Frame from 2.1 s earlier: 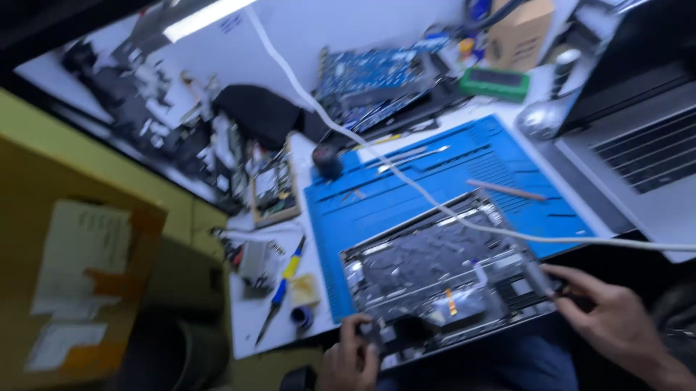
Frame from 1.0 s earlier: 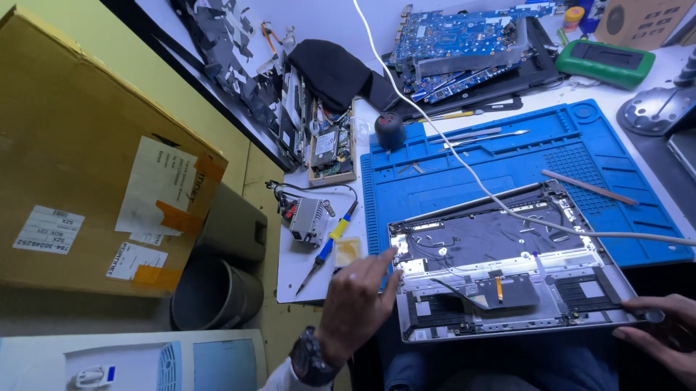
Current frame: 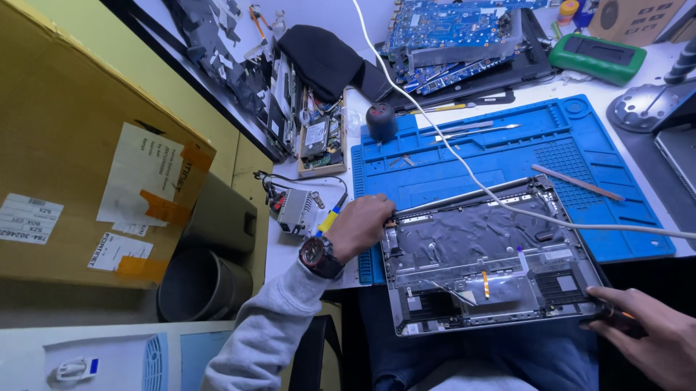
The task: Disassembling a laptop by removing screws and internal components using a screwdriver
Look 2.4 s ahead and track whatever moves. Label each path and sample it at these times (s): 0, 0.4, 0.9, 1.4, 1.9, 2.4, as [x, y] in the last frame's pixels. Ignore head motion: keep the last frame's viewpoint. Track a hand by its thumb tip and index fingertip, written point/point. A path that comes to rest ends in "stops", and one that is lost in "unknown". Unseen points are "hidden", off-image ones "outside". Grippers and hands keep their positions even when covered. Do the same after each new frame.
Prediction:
silver laptop keyboard chassis: [492, 258] [502, 263] [505, 214] [486, 177] [499, 199] [496, 253]
laptop display panel: hidden hidden [496, 276] [492, 267] [489, 265] [487, 264]
orange and black screwdriver: [620, 318] [660, 325] [651, 244] [640, 133] [654, 172] hidden
left hand: [386, 218]/[383, 222] [377, 220]/[392, 225] [366, 228]/[386, 205] [370, 228]/[378, 221] [377, 230]/[385, 211] [359, 239]/[384, 207]
right hand: [593, 326]/[588, 288] [657, 329]/[642, 294] [649, 205]/[626, 191] [594, 126]/[605, 121] [615, 190]/[615, 157] [638, 297]/[624, 272]

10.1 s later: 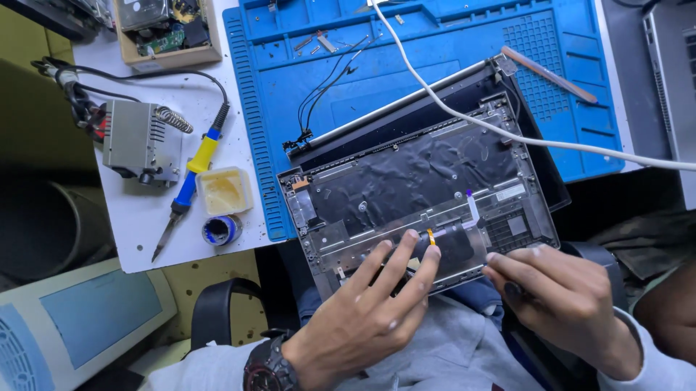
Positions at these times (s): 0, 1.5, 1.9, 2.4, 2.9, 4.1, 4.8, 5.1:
silver laptop keyboard chassis: [419, 206] [416, 204] [414, 207] [415, 200] [423, 191] [433, 196] [431, 197] [424, 203]
orange and black screwdriver: [514, 292] [483, 235] [481, 230] [480, 235] [497, 244] [507, 264] [506, 262] [500, 262]
left hand: [426, 297]/[427, 278] [391, 257]/[397, 210] [393, 249]/[399, 211] [397, 243]/[409, 223] [429, 276]/[424, 277] [380, 216]/[399, 202] [400, 231]/[398, 211] [380, 224]/[395, 213]
right hand: [486, 275]/[488, 264] [479, 229]/[473, 216] [483, 223]/[474, 215] [482, 228]/[475, 217] [504, 235]/[486, 219] [476, 276]/[455, 248] [471, 274]/[452, 247] [471, 271]/[454, 249]

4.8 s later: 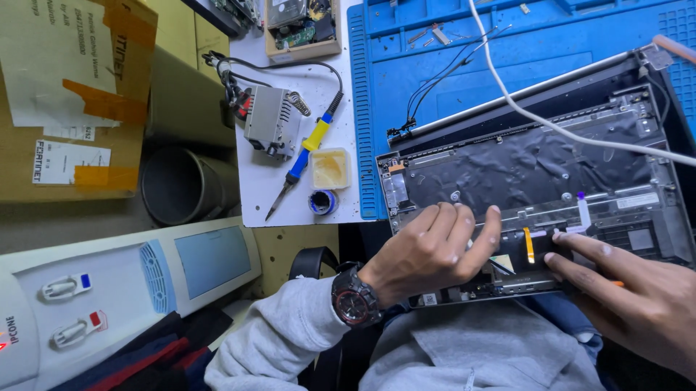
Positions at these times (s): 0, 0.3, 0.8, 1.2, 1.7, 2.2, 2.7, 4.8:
silver laptop keyboard chassis: [533, 201] [525, 206] [525, 206] [523, 208] [524, 207] [520, 209] [517, 209] [545, 217]
orange and black screwdriver: [617, 285] [608, 283] [611, 283] [613, 284] outside outside outside hidden
left hand: [494, 230]/[495, 210] [475, 219]/[492, 211] [470, 215]/[492, 209] [469, 213]/[493, 207] [460, 217]/[489, 210] [464, 222]/[492, 218] [464, 228]/[492, 221] [383, 185]/[425, 159]
right hand: [568, 290]/[549, 257] [569, 287]/[551, 259] [569, 288]/[554, 261] [572, 287]/[555, 262] outside [677, 207]/[680, 189] [679, 208]/[679, 184] [667, 308]/[664, 281]

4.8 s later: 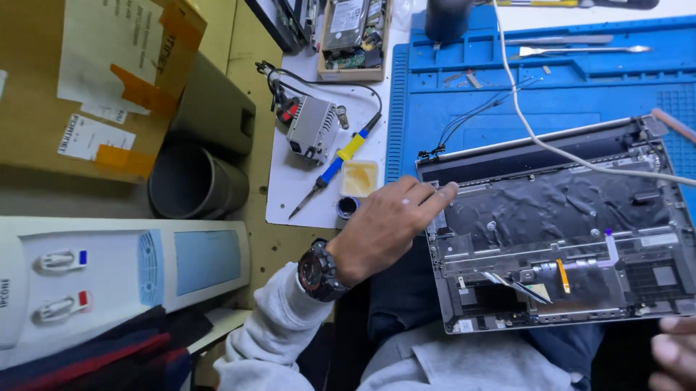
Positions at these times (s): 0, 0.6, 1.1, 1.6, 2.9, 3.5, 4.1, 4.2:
silver laptop keyboard chassis: [560, 241] [476, 247] [475, 245] [473, 243] [471, 259] [465, 242] [526, 241] [532, 242]
orange and black screwdriver: hidden [437, 237] [426, 234] [421, 236] [415, 244] [411, 245] [396, 247] [392, 248]
left hand: [413, 202]/[452, 183] [413, 236]/[420, 243] [410, 234]/[416, 246] [411, 234]/[414, 245] [406, 222]/[416, 225] [400, 215]/[409, 224] [416, 240]/[418, 234] [416, 244]/[426, 237]
right hand: [663, 352]/[660, 325] [427, 256]/[428, 227] [413, 252]/[416, 227] [409, 255]/[416, 231] [440, 266]/[436, 248] [424, 272]/[439, 270] [402, 277]/[392, 239] [411, 265]/[415, 249]

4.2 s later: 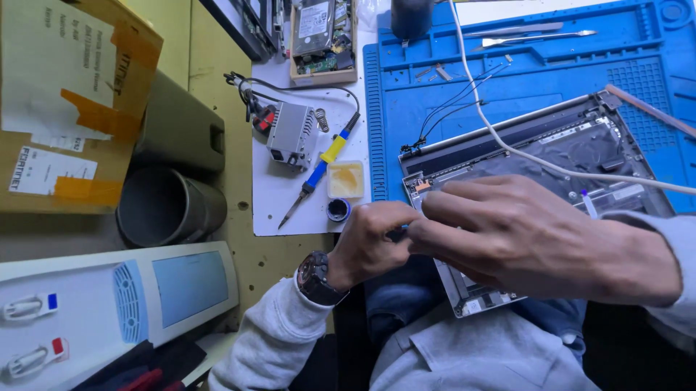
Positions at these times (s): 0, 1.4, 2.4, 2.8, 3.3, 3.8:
silver laptop keyboard chassis: [538, 212] [601, 182] [600, 185] [692, 186] outside outside
orange and black screwdriver: [400, 232] [455, 217] [478, 192] [593, 160] outside outside
left hand: [415, 230]/[424, 222] [428, 223]/[411, 224] [442, 228]/[428, 211] [435, 196]/[445, 187] [403, 72]/[409, 75] [433, 183]/[447, 174]
right hand: [421, 247]/[423, 231] [493, 236]/[425, 190] [479, 214]/[479, 205] [567, 181]/[562, 162] outside [640, 261]/[667, 203]

